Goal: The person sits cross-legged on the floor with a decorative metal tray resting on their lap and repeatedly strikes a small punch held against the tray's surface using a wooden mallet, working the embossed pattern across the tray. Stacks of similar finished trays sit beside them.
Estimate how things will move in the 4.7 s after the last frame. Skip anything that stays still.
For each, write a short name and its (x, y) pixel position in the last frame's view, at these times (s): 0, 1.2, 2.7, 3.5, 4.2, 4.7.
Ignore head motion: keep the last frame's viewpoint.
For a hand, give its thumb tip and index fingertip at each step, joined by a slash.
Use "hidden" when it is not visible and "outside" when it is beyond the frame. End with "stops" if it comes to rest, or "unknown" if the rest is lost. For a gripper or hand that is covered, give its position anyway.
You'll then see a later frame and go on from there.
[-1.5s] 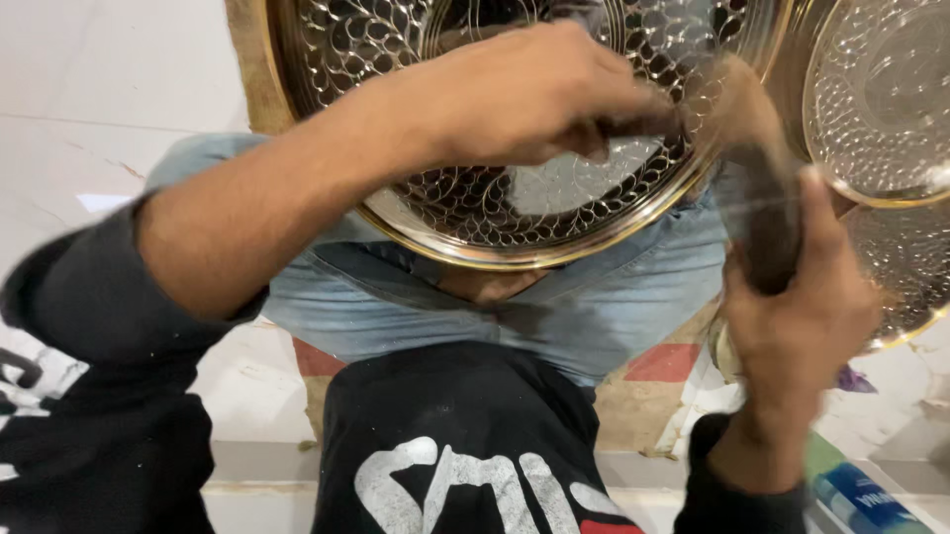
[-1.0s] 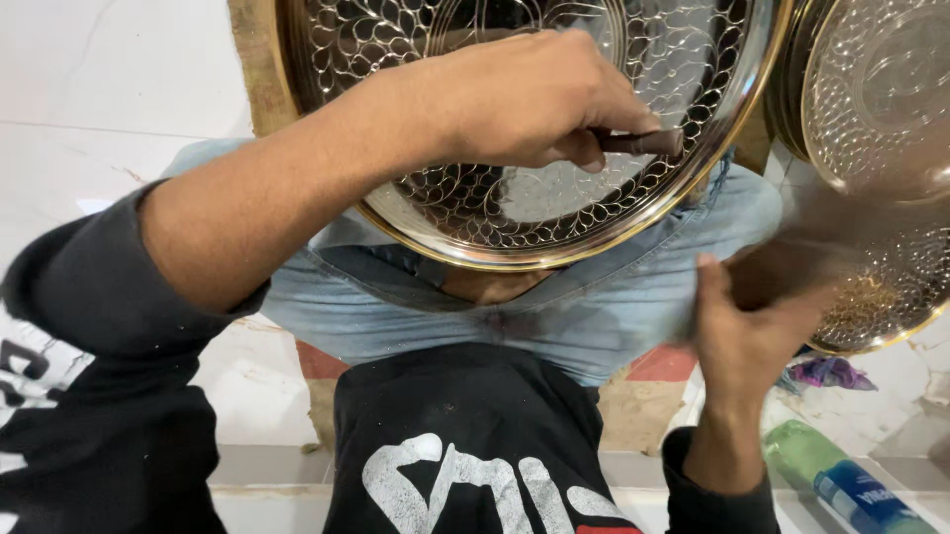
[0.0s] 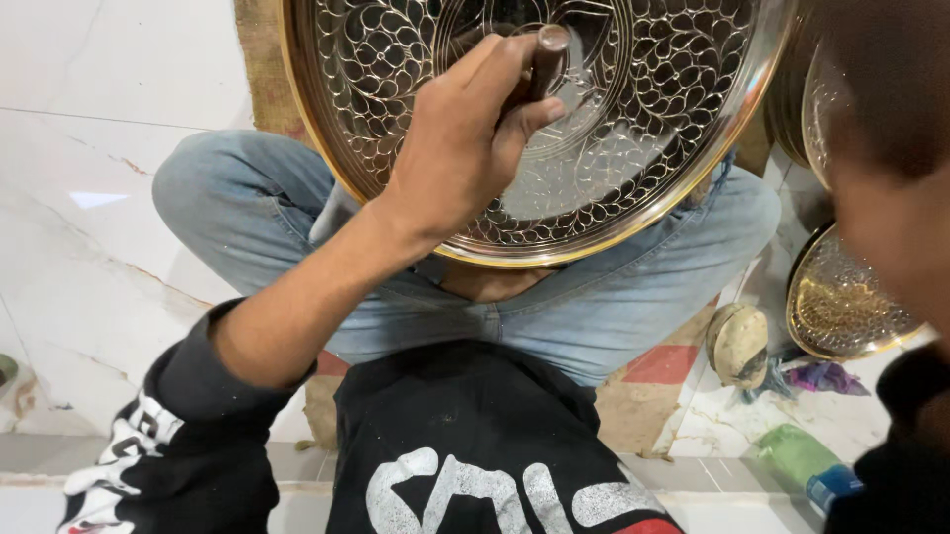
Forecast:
small metal punch: (540, 71) (608, 99) (610, 67) (422, 74) (467, 66) (595, 129)
wooden mallet: (888, 82) (747, 142) (759, 241) outside (586, 6) (702, 192)
left hand: (564, 105)/(553, 50) (582, 125)/(632, 77) (586, 91)/(660, 39) (469, 81)/(423, 51) (504, 77)/(478, 43) (543, 137)/(609, 113)
right hand: (831, 151)/(872, 101) (754, 235)/(828, 152) (717, 297)/(804, 254) (648, 84)/outside (731, 84)/outside (683, 248)/(767, 199)

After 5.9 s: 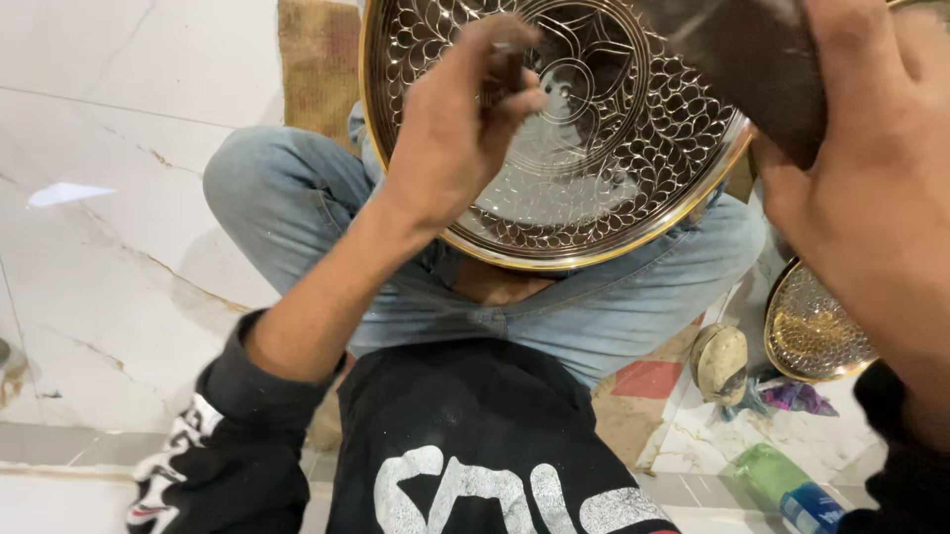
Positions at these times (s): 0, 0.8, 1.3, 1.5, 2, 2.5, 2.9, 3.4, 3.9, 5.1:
small metal punch: (505, 71) (471, 126) (471, 98) (490, 88) (542, 84) (590, 113) (508, 85) (504, 91) (594, 115) (493, 106)
wooden mallet: (742, 59) (558, 78) (643, 59) (677, 51) (768, 95) (730, 222) (828, 104) (800, 94) (742, 151) (645, 81)
left hand: (540, 97)/(522, 40) (511, 116)/(480, 99) (518, 109)/(489, 81) (523, 104)/(493, 61) (556, 112)/(554, 51) (569, 128)/(618, 88) (537, 111)/(514, 60) (541, 116)/(513, 72) (581, 140)/(617, 90) (529, 121)/(506, 90)
right hand: (778, 150)/(775, 29) (726, 139)/(673, 34) unknown

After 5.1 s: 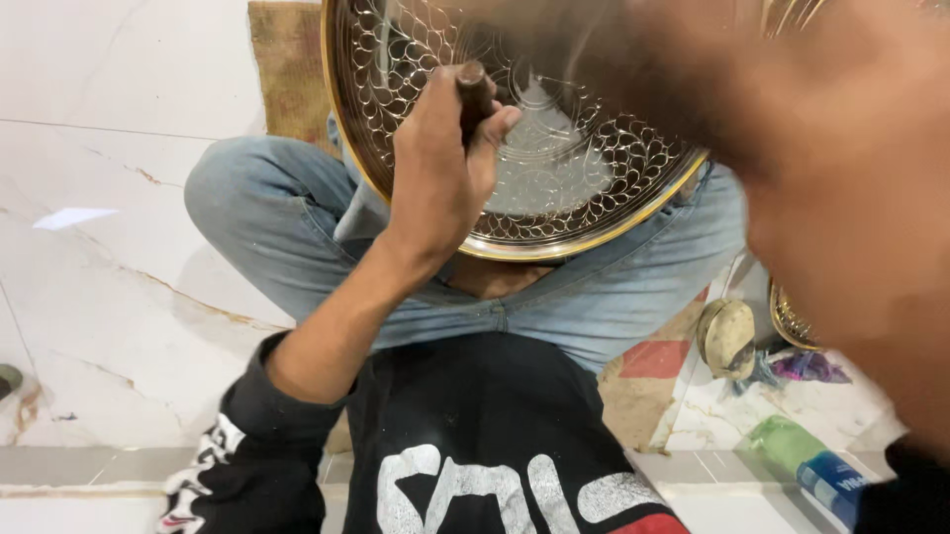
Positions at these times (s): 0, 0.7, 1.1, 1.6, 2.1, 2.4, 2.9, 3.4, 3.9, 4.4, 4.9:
small metal punch: (475, 96) (304, 116) (412, 265) (422, 123) (587, 67) (586, 78) (482, 107) (502, 71) (533, 69) (614, 102) (587, 59)
wooden mallet: (623, 59) (721, 256) (784, 272) (729, 250) (773, 148) (756, 86) (560, 52) (766, 56) (848, 75) (820, 188) (786, 172)
left hand: (513, 109)/(487, 79) (343, 129)/(317, 108) (440, 261)/(427, 238) (465, 115)/(439, 96) (580, 109)/(621, 36) (574, 109)/(616, 51) (520, 97)/(488, 73) (543, 89)/(510, 43) (560, 100)/(550, 42) (587, 137)/(643, 95) (588, 109)/(622, 45)
right hand: (760, 154)/outside (642, 277)/(709, 253) (671, 268)/(733, 253) (643, 260)/(702, 245) (722, 235)/(823, 186) (772, 172)/(870, 86) (723, 110)/(680, 20) (792, 106)/(748, 18) (797, 139)/(821, 92) (723, 235)/(805, 167) (712, 246)/(820, 182)

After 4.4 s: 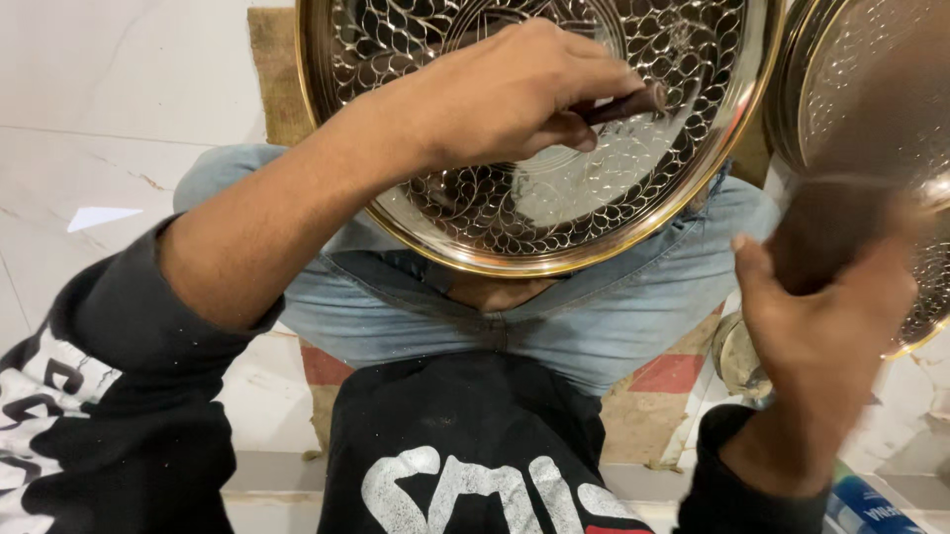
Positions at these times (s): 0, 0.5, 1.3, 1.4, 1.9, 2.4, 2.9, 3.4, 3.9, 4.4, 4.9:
small metal punch: (619, 107) (589, 62) (503, 70) (517, 74) (597, 67) (475, 28) (413, 30) (660, 139) (658, 144) (604, 90) (514, 93)
wooden mallet: (846, 200) (808, 182) (839, 63) (693, 56) (861, 118) (743, 186) (733, 209) (753, 219) (809, 223) (795, 103) (936, 57)
left hand: (591, 144)/(651, 100) (591, 115)/(626, 47) (540, 99)/(506, 51) (549, 98)/(513, 58) (589, 109)/(626, 40) (533, 41)/(556, 15) (489, 66)/(455, 4) (613, 170)/(695, 135) (610, 173)/(689, 137) (596, 126)/(621, 63) (561, 112)/(524, 77)
right hand: (739, 249)/(830, 178) (726, 259)/(846, 195) (777, 129)/(802, 65) (783, 132)/(806, 70) (800, 205)/(853, 133) (712, 264)/(761, 181) (754, 258)/(734, 198) (684, 290)/(797, 234) (713, 284)/(833, 237) (823, 209)/(911, 100) (800, 138)/(848, 22)

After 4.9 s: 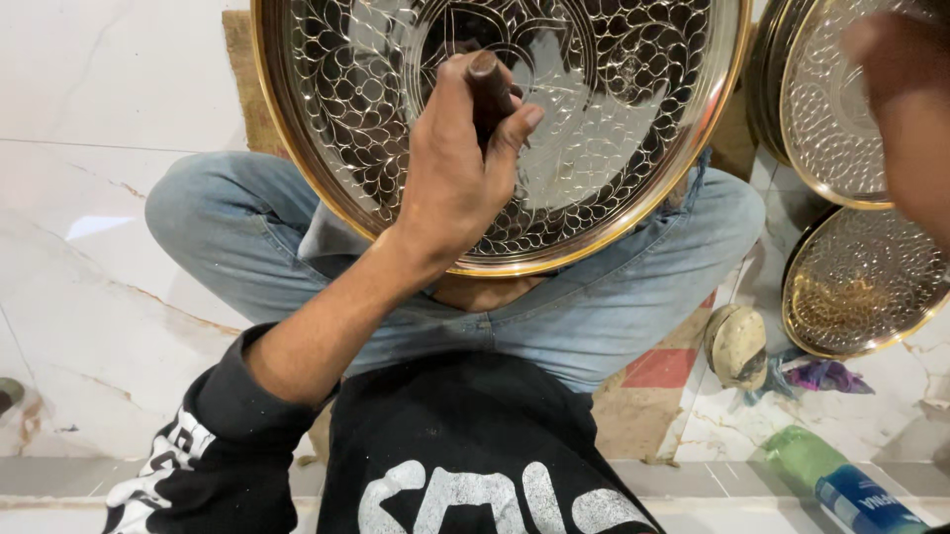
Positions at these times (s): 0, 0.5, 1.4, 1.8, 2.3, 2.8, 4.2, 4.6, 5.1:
small metal punch: (490, 92) (599, 94) (605, 102) (620, 167) (620, 113) (540, 88) (567, 96) (459, 110) (480, 99)
wooden mallet: (908, 44) (894, 113) (864, 140) (707, 239) (826, 260) (732, 76) (809, 121) (538, 53) (587, 15)
left hand: (538, 110)/(500, 76) (591, 129)/(622, 76) (578, 135)/(638, 78) (577, 184)/(648, 163) (586, 149)/(647, 95) (549, 123)/(552, 56) (560, 136)/(586, 71) (501, 113)/(468, 85) (515, 110)/(488, 71)
right hand: (777, 130)/(820, 12) (794, 225)/(849, 144) (783, 215)/(857, 152) (672, 274)/(748, 248) (741, 245)/(902, 210) (765, 171)/(826, 80) (735, 203)/(808, 116) (745, 146)/outside (748, 157)/(746, 18)

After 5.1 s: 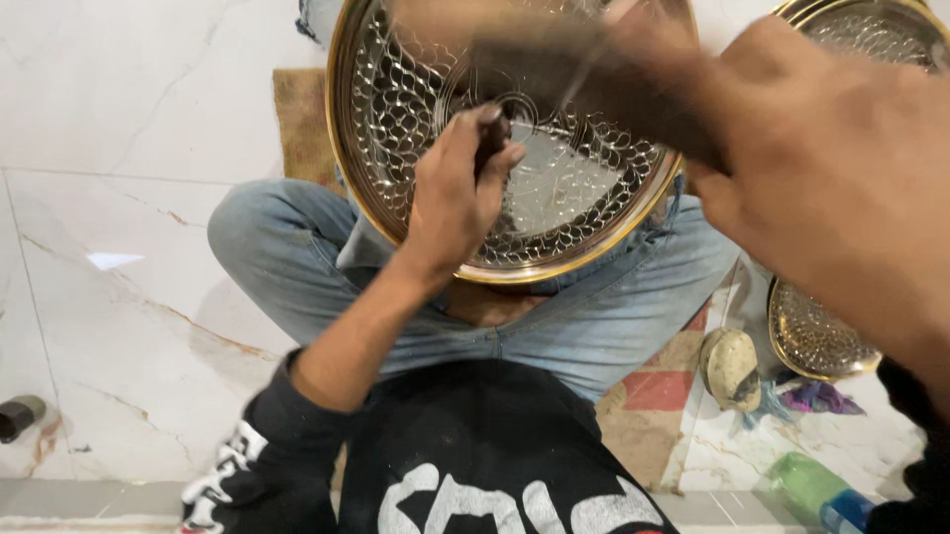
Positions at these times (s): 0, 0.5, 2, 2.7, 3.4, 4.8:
small metal punch: (491, 138) (562, 133) (465, 113) (545, 139) (458, 118) (445, 163)
wooden mallet: (579, 71) (683, 219) (539, 54) (697, 267) (610, 58) hidden
left hand: (520, 147)/(498, 115) (547, 137)/(574, 96) (491, 131)/(469, 94) (536, 173)/(584, 137) (492, 137)/(465, 103) (476, 147)/(448, 135)
right hand: (715, 181)/(701, 74) (700, 293)/(747, 205) (675, 132)/(599, 8) (632, 299)/(736, 265) (692, 148)/(624, 26) unknown

